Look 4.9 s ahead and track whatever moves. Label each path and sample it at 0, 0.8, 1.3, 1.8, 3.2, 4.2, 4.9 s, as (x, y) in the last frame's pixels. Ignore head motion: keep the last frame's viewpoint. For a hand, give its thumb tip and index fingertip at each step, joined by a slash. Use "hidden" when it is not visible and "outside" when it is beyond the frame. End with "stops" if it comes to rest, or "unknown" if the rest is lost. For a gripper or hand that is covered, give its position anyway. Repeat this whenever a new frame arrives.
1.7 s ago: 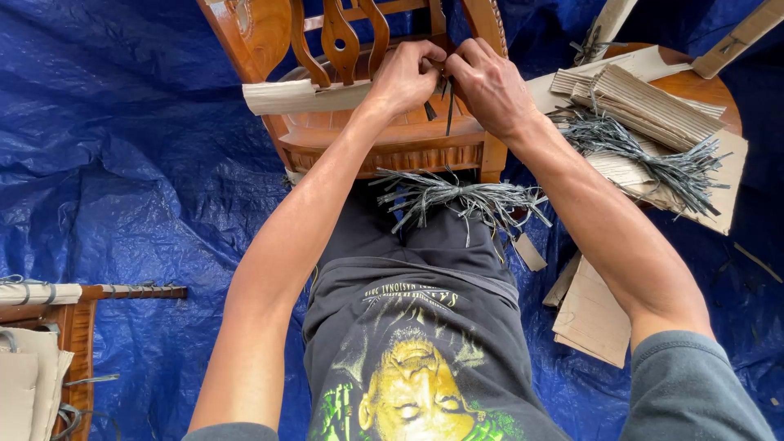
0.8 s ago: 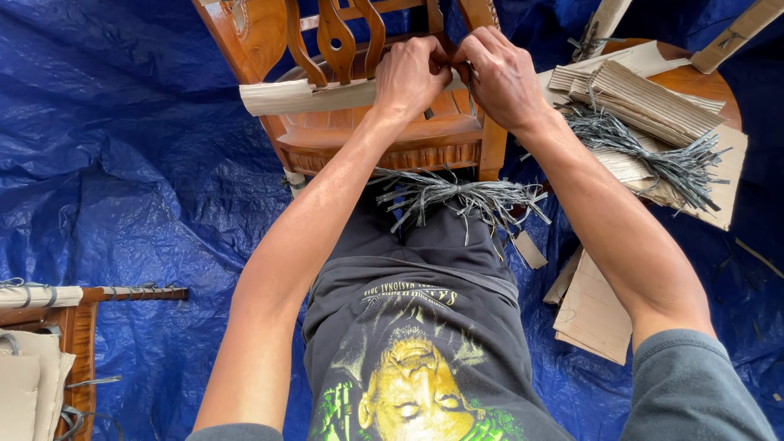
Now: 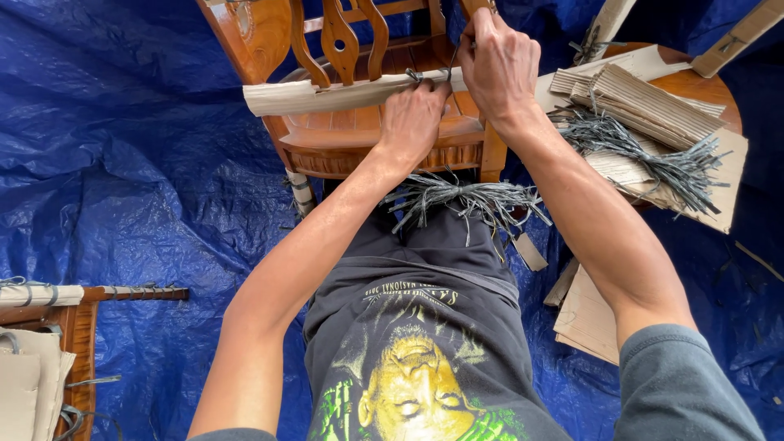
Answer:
grey raffia string: (448, 74) (450, 77) (450, 75) (453, 63) (448, 75) (448, 100) (448, 83)
left hand: (443, 106)/(440, 95) (456, 108)/(451, 102) (449, 101)/(439, 107) (451, 59)/(443, 65) (443, 82)/(442, 73) (430, 76)/(428, 75) (380, 202)/(382, 195)
right hand: (463, 38)/(476, 34) (445, 62)/(455, 60) (453, 51)/(465, 55) (449, 60)/(451, 56) (455, 81)/(462, 71) (465, 117)/(466, 112) (463, 202)/(467, 175)

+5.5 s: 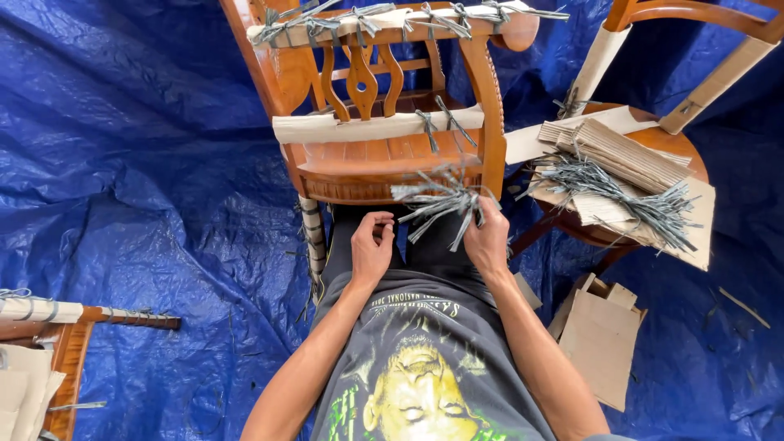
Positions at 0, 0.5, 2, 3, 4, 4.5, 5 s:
bundle of grey raffia strings: (458, 202) (451, 176) (445, 190) (438, 196) (443, 214) (442, 217) (456, 220)
grey raffia string: hidden hidden (398, 154) (387, 167) (319, 172) (365, 176) (457, 165)
left hand: (389, 224)/(390, 217) (394, 188)/(385, 173) (398, 163)/(388, 140) (361, 151)/(360, 161) (251, 172)/(268, 174) (330, 162)/(336, 169) (456, 128)/(453, 135)
right hand: (467, 208)/(468, 202) (451, 188)/(452, 176) (450, 200)/(448, 192) (447, 211)/(446, 185) (453, 222)/(454, 205) (448, 212)/(451, 195) (475, 165)/(462, 179)

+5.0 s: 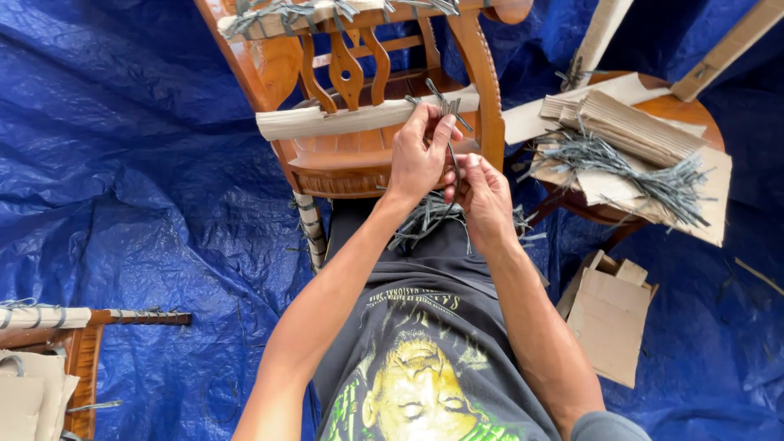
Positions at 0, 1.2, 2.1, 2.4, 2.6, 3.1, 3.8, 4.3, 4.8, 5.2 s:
grey raffia string: (453, 157) (441, 144) (462, 123) (477, 120) (490, 112) (472, 120) (497, 117) (468, 119) (476, 121) (468, 114)
left hand: (451, 117)/(448, 126) (470, 83)/(450, 105) (466, 81)/(465, 76) (477, 78)/(471, 54) (490, 79)/(489, 42) (467, 115)/(469, 106) (500, 114)/(499, 107) (458, 118)/(459, 111) (477, 106)/(465, 117) (455, 93)/(450, 97)
right hand: (472, 156)/(459, 171) (451, 121)/(448, 123) (472, 144)/(473, 137) (489, 142)/(487, 127) (493, 140)/(496, 118) (477, 125)/(475, 116) (480, 124)/(476, 127) (470, 121)/(471, 110) (474, 121)/(480, 120) (473, 122)/(481, 125)

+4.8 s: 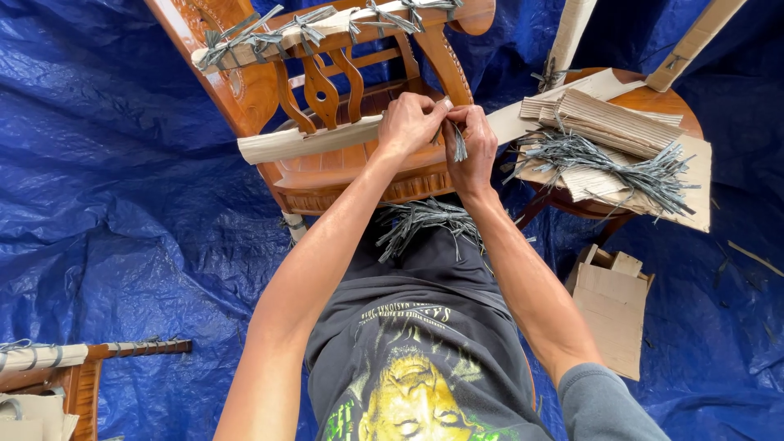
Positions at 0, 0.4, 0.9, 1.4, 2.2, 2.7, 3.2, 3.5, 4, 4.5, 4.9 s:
grey raffia string: (448, 118) (440, 111) (444, 110) (442, 110) stops
left hand: (449, 103)/(439, 114) (427, 92)/(423, 96) (422, 77)/(422, 79) (424, 81)/(418, 86) (433, 104)/(440, 86) (432, 110)/(436, 103) (436, 107)/(433, 102) (425, 95)/(418, 79) (435, 116)/(429, 113) (432, 116)/(433, 107) (424, 106)/(422, 104)
right hand: (446, 119)/(452, 117) (445, 120)/(453, 122) (460, 135)/(468, 143) (461, 122)/(466, 127) (442, 99)/(444, 108) (445, 97)/(457, 101) (442, 110)/(443, 105) (446, 108)/(447, 108) (443, 104)/(441, 113) (443, 96)/(437, 101) (458, 97)/(459, 104)

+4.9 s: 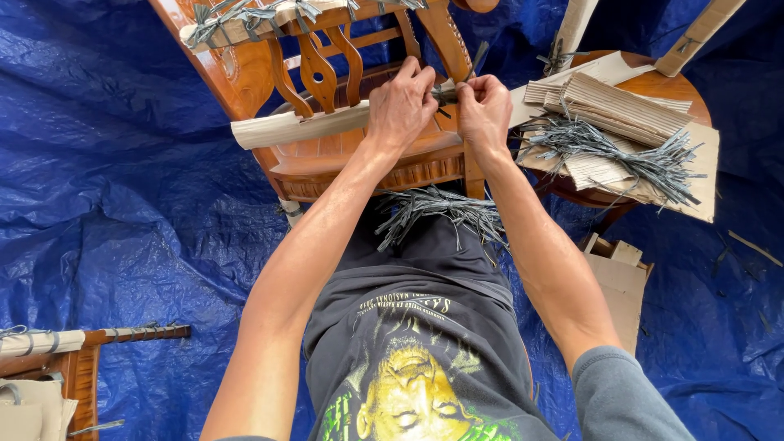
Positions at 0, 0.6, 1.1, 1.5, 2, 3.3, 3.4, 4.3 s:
bundle of grey raffia strings: (443, 205) (443, 205) (443, 205) (443, 205) (443, 205) (423, 204) (424, 205) (419, 176)
grey raffia string: (442, 92) (452, 91) (448, 92) (428, 77) stops
left hand: (426, 92)/(424, 90) (428, 82)/(430, 69) (429, 80)/(430, 75) (429, 95)/(441, 69) (451, 177)/(466, 135) (462, 225)/(471, 189) (463, 227)/(472, 193) (335, 194)/(328, 180)
right hand: (461, 82)/(462, 90) (476, 92)/(480, 103) (476, 88)/(480, 99) (477, 128)/(483, 137) (440, 212)/(453, 193) (446, 215)/(455, 190) (447, 216)/(455, 191) (437, 190)/(439, 177)

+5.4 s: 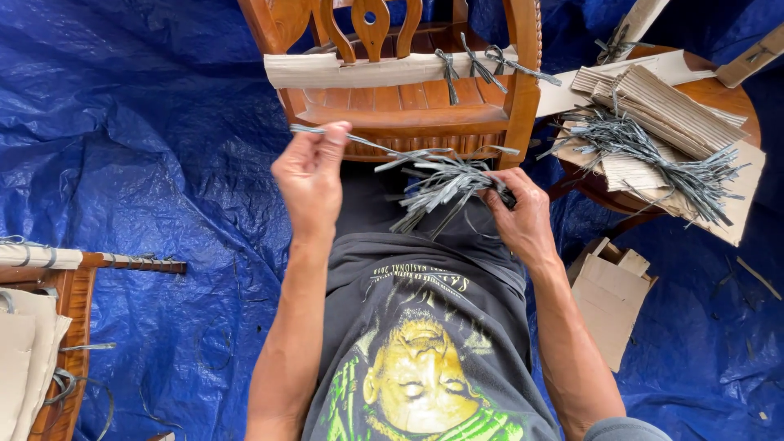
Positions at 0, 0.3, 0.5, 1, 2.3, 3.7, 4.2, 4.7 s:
bundle of grey raffia strings: (472, 179) (485, 174) (492, 165) (457, 199) (451, 178) stops
grey raffia string: (371, 143) (265, 127) (230, 145) (367, 167) (417, 116) (426, 77) (433, 48) (424, 56)
left hand: (344, 133)/(350, 129) (172, 130)/(191, 126) (164, 152)/(177, 149) (355, 156)/(356, 150) (441, 61)/(421, 75) (416, 91)/(411, 60) (371, 59)/(366, 36) (431, 71)/(428, 60)
right hand: (485, 192)/(485, 174) (501, 186)/(502, 168) (509, 179)/(510, 155) (442, 190)/(451, 155) (421, 72)/(420, 82) (430, 78)/(418, 64) (431, 49)/(430, 55) (426, 50)/(428, 48)

